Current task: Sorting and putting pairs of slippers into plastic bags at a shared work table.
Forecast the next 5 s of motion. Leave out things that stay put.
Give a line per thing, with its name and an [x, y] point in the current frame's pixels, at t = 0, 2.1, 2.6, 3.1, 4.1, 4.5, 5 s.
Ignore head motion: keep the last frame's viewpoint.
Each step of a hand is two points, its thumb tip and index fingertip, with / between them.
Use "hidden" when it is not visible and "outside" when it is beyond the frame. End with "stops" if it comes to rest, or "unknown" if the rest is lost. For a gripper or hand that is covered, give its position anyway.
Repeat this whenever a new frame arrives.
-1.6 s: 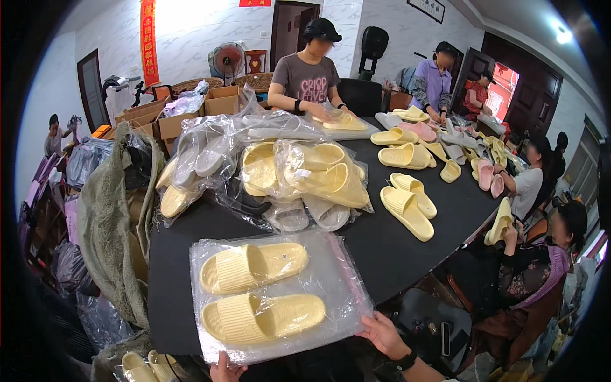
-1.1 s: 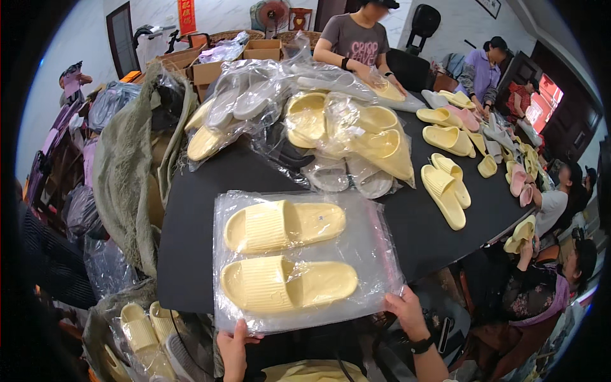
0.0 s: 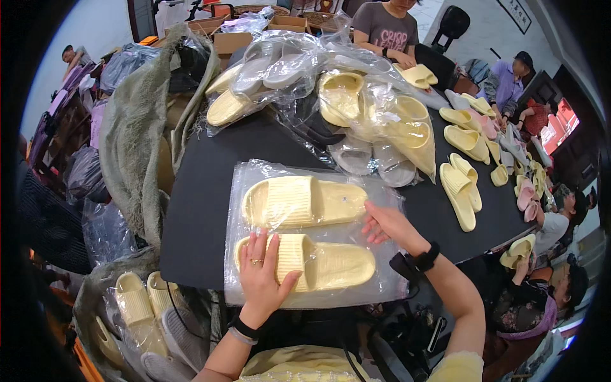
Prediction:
pair of yellow slippers: [305, 231] [305, 231] [305, 231] [305, 231] [306, 231] [308, 232] [427, 242]

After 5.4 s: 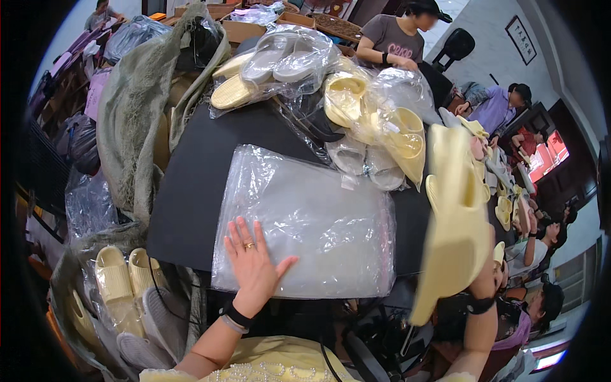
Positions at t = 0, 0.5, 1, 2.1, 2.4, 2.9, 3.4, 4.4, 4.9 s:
stack of clear plastic bags: [305, 225] [305, 225] [305, 225] [286, 226] [301, 227] stops
pair of yellow slippers: [453, 220] [310, 238] [365, 229] [363, 229] [360, 228] [301, 260] [303, 201] [443, 229] [444, 225]
left hand: [293, 257]/[256, 222] [281, 253]/[267, 227] [278, 251]/[258, 224] [251, 157]/[243, 156] [259, 208]/[250, 177] [262, 274]/[244, 246] [266, 272]/[242, 246] stops
right hand: [452, 240]/[454, 228] [323, 236]/[317, 229] [369, 225]/[371, 214] [363, 227]/[368, 210] [364, 226]/[366, 212] [324, 256]/[313, 247] [310, 196]/[314, 198] [436, 218]/[437, 213] [402, 151]/[390, 153]

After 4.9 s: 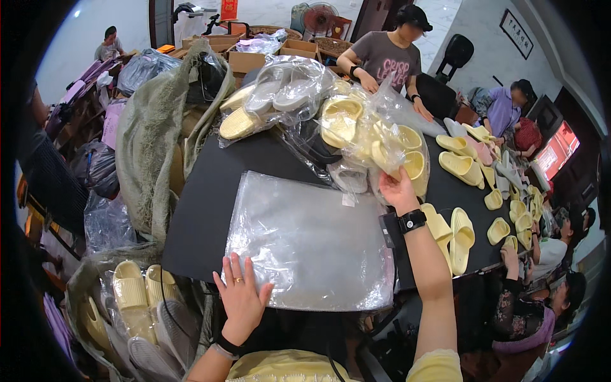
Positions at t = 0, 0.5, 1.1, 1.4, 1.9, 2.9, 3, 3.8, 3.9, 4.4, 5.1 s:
pair of yellow slippers: [393, 148] [343, 172] [293, 242] [294, 242] [305, 238] [307, 240] [307, 240] [307, 240] [307, 240] [305, 238] [317, 232]
clear plastic bag: [393, 150] [348, 195] [296, 246] [299, 246] [311, 241] hidden hidden [307, 240] [310, 241] [298, 238] [290, 237]
left hand: [269, 285]/[245, 261] [269, 285]/[246, 261] [231, 278]/[218, 257] [207, 253]/[204, 242] [229, 286]/[224, 272] unknown
right hand: [400, 166]/[389, 169] [407, 187]/[390, 183] [377, 215]/[374, 207] [382, 223]/[380, 219] [388, 196]/[388, 193] [399, 227]/[390, 236] [399, 230]/[389, 238] [389, 272]/[387, 278] [400, 279]/[396, 282] [334, 253]/[322, 229] [324, 239]/[318, 229]

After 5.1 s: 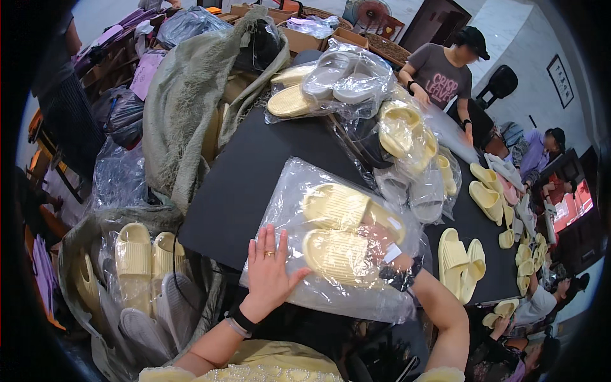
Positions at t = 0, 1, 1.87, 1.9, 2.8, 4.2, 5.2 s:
pair of yellow slippers: [349, 235] [308, 261] [392, 269] [398, 270] [451, 259] stops
left hand: [307, 269]/[282, 233] [296, 268]/[280, 234] [308, 273]/[283, 234] [308, 273]/[283, 234] [306, 273]/[279, 234] [192, 321]/[174, 313] [150, 302]/[119, 280]
right hand: [357, 244]/[352, 232] [313, 261]/[313, 253] [391, 271]/[394, 262] [398, 271]/[402, 262] [437, 261]/[438, 247] [379, 243]/[367, 234] [381, 248]/[371, 242]

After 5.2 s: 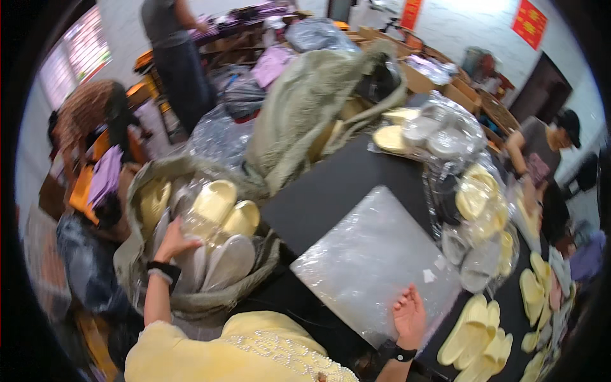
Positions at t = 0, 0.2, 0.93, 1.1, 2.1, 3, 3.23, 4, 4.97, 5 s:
bunch of bagged yellow and gray slippers: [212, 234] [218, 235] [193, 172] [240, 100] [428, 144] [413, 142] stops
bagged pair of gray slippers: hidden hidden hidden hidden [159, 228] [159, 228] [159, 228] [153, 212] [269, 64] [295, 56]
left hand: [203, 246]/[185, 217] [197, 239]/[185, 227] [146, 174]/[146, 163] [178, 86]/[170, 60] [412, 159]/[408, 122] [241, 216]/[202, 200] [188, 242]/[156, 242] [150, 224]/[142, 202] [238, 44]/[237, 25] [264, 36]/[263, 20]

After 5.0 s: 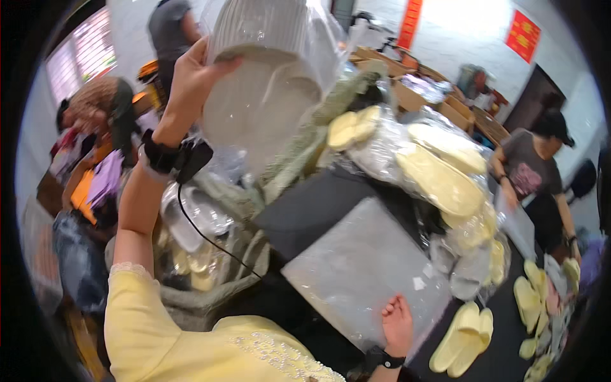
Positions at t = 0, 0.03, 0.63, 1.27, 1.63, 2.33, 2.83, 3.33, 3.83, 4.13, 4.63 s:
bagged pair of gray slippers: [267, 81] [290, 74] [463, 148] [463, 148] [463, 148] [463, 148] [463, 148] [463, 148] [463, 148] hidden hidden
bunch of bagged gray and yellow slippers: [196, 229] [196, 229] [196, 229] [196, 229] [198, 228] [209, 233] [206, 229] [203, 190] [400, 96] [449, 150] [449, 165]
left hand: [241, 62]/[240, 45] [263, 55]/[263, 40] [457, 177]/[450, 185] [202, 215]/[195, 215] [189, 228]/[192, 234] [219, 249]/[202, 253] [196, 234]/[196, 232] [153, 177]/[163, 173] [360, 59]/[372, 33] [445, 132]/[443, 131] [446, 121]/[445, 126]
right hand: [413, 304]/[406, 299] [411, 303]/[404, 298] [401, 302]/[392, 296] [411, 304]/[405, 297] [413, 303]/[406, 299] [413, 303]/[407, 295] [413, 304]/[406, 295] [411, 304]/[405, 298] [403, 303]/[396, 297] stops

